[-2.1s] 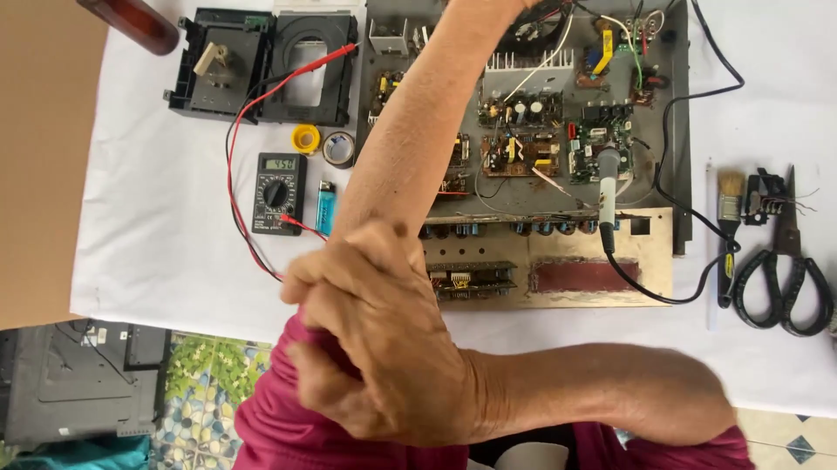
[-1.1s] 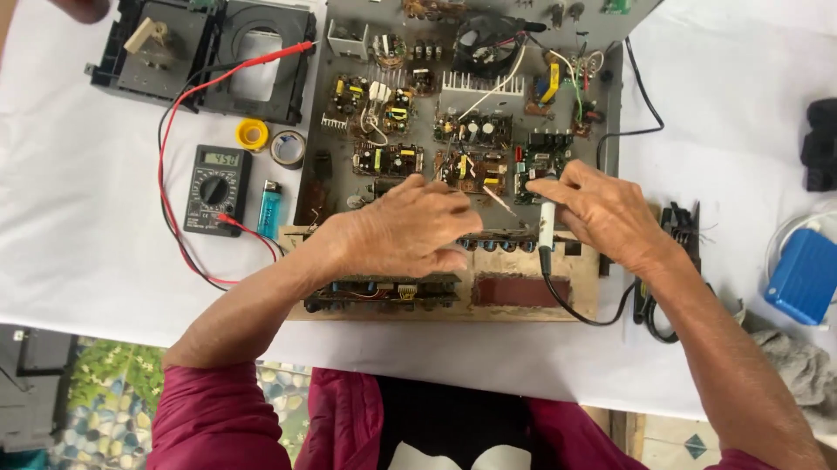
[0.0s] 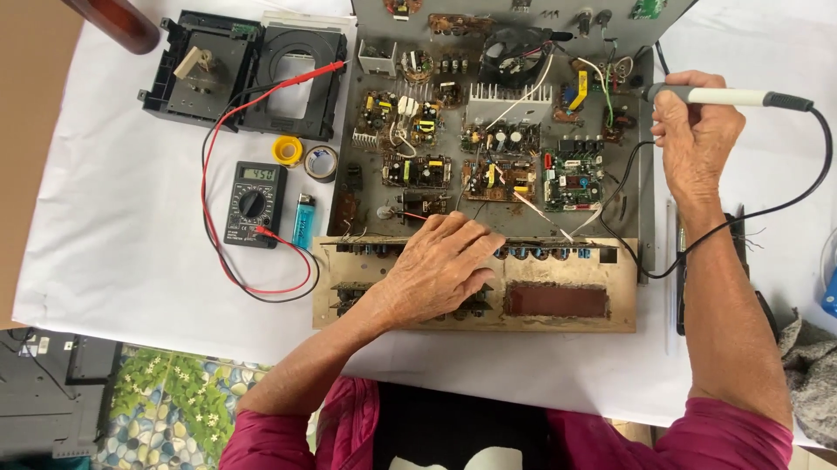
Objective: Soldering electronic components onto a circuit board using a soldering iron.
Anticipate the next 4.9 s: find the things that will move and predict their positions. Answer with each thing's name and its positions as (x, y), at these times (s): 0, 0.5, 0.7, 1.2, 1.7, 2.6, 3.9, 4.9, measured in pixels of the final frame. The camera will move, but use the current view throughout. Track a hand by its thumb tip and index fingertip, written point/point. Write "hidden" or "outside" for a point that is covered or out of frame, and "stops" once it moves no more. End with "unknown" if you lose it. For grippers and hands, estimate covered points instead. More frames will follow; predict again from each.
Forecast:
white and grey soldering iron: (700, 95) (696, 97) (694, 97) (703, 91) (793, 37) (625, 69) (555, 183) outside
small RCA socket board with white wire: (623, 70) (623, 70) (623, 70) (623, 70) (623, 70) hidden (518, 121) (445, 149)
left hand: (490, 264)/(500, 242) (490, 262)/(499, 239) (493, 262)/(501, 239) (492, 266)/(500, 239) (488, 266)/(500, 240) (490, 265)/(504, 231) (527, 137)/(541, 82) (453, 162)/(456, 132)
right hand: (665, 90)/(669, 85) (664, 88)/(667, 82) (663, 89)/(668, 82) (670, 82)/(673, 80) (754, 49)/(747, 39) (624, 90)/(621, 63) (544, 122)/(539, 107) (836, 214)/outside

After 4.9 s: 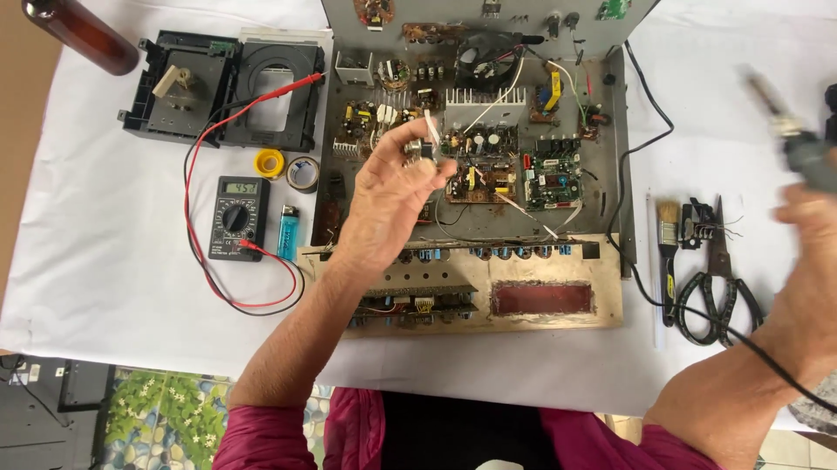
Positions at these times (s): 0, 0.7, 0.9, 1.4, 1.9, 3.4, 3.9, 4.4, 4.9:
white and grey soldering iron: (808, 157) (608, 253) (612, 257) (604, 274) (609, 257) (596, 281) (649, 240) (641, 272) (631, 276)
small RCA socket board with white wire: (421, 151) (451, 190) (451, 190) (448, 188) (453, 197) (452, 195) (477, 182) (462, 178) (465, 186)
left hand: (429, 164)/(431, 134) (425, 159)/(478, 170) (433, 164)/(463, 169) (427, 170)/(426, 183) (438, 181)/(456, 180) (434, 176)/(462, 173) (463, 180)/(475, 160) (443, 171)/(463, 156) (444, 172)/(474, 162)
right hand: (805, 195)/(815, 176) (576, 250)/(562, 217) (580, 241)/(568, 219) (553, 259)/(564, 234) (557, 237)/(563, 220) (541, 263)/(553, 242) (589, 220)/(598, 203) (580, 250)/(605, 233) (568, 247)/(593, 238)

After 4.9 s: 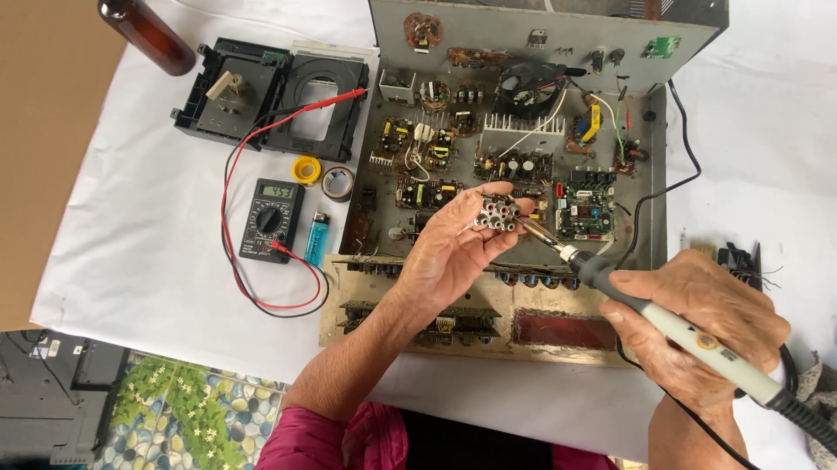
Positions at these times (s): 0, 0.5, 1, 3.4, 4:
white and grey soldering iron: (663, 321) (648, 316) (699, 330) (612, 341) (620, 353)
left hand: (478, 197)/(508, 190) (490, 214)/(510, 195) (487, 205)/(504, 192) (480, 211)/(508, 188) (473, 208)/(507, 190)
right hand: (598, 285)/(625, 278) (579, 289)/(610, 260) (659, 320)/(703, 308) (584, 328)/(595, 312) (569, 321)/(588, 296)

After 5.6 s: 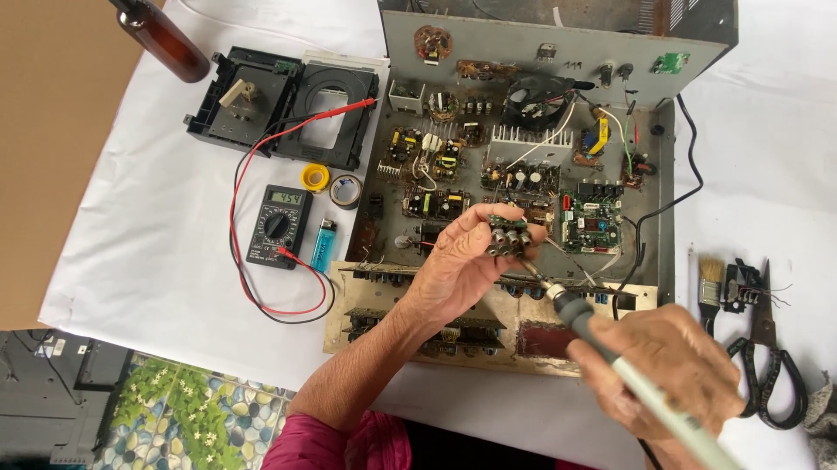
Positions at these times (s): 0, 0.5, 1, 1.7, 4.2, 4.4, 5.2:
white and grey soldering iron: (626, 373) (670, 348) (592, 377) (611, 360) (680, 360) (632, 395) (700, 426)
small RCA socket board with white wire: (507, 236) (513, 244) (502, 226) (504, 224) (524, 250) (521, 251) (534, 240)
left hand: (488, 234)/(517, 218) (494, 236)/(517, 220) (482, 218)/(510, 204) (481, 218)/(513, 201) (502, 242)/(526, 225) (498, 240)/(525, 227) (504, 220)/(542, 213)
right hand: (620, 405)/(622, 392) (635, 353)/(641, 341) (587, 347)/(601, 328) (647, 327)/(653, 353) (672, 328)/(677, 346) (607, 390)/(622, 339) (657, 368)/(664, 377)

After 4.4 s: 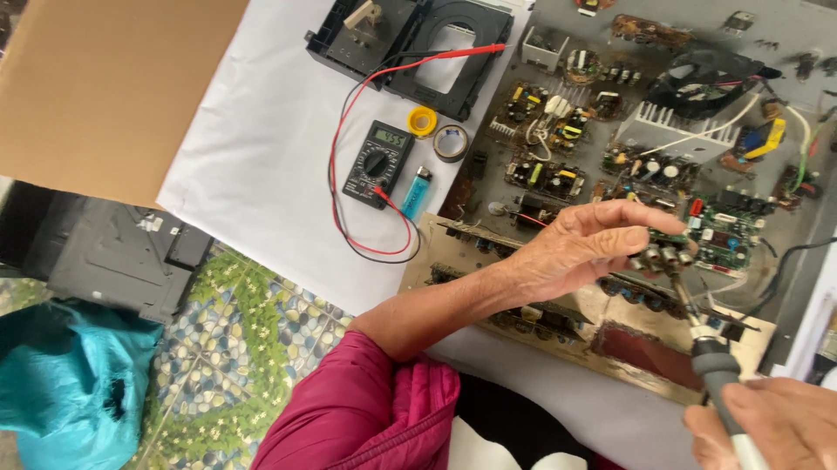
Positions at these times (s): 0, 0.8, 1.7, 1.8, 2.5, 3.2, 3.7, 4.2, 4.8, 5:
white and grey soldering iron: (736, 431) outside outside outside outside outside outside outside outside outside
small RCA socket board with white wire: (662, 252) (684, 244) (707, 257) (708, 261) (723, 254) (725, 267) (720, 270) (718, 272) stops
left hand: (639, 235)/(673, 227) (658, 215)/(701, 216) (688, 235)/(716, 233) (693, 236)/(721, 236) (703, 236)/(733, 229) (706, 258)/(739, 245) (703, 259)/(734, 247) (700, 255)/(726, 245) (701, 262)/(724, 248) (697, 261)/(719, 250)
right hand: (702, 415)/(745, 372) (793, 418)/(807, 431) outside outside outside outside outside (767, 441)/(777, 436) (813, 447)/(808, 423) outside

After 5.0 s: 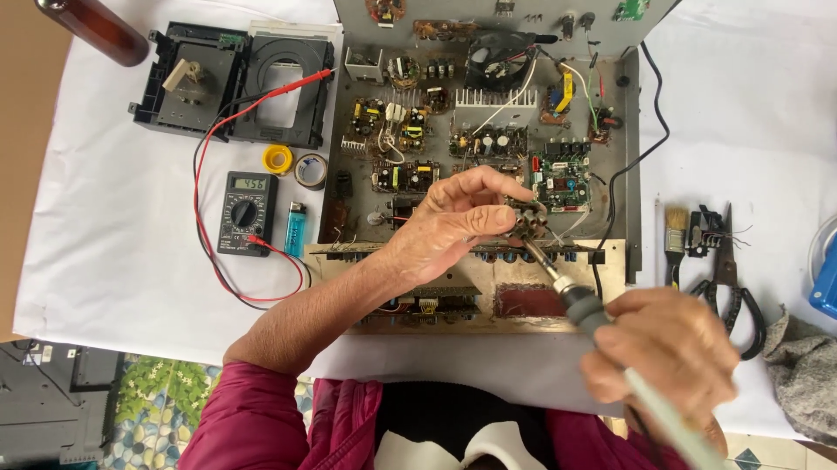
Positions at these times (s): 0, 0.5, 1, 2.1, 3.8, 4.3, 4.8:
white and grey soldering iron: (633, 381) (698, 355) (607, 380) (704, 358) (687, 344) (699, 366) (729, 337)
small RCA socket board with white wire: (526, 221) (524, 217) (519, 216) (529, 231) (510, 240) (505, 240) (532, 250)
left hand: (507, 212)/(524, 197) (507, 208)/(519, 195) (503, 209)/(515, 195) (511, 225)/(530, 210) (497, 238)/(511, 217) (487, 233)/(505, 215) (516, 244)/(531, 220)
right hand: (634, 390)/(631, 378) (669, 338)/(673, 321) (600, 333)/(596, 329) (663, 340)/(671, 327) (807, 348)/(784, 361) (638, 342)/(651, 318) (749, 325)/(719, 320)

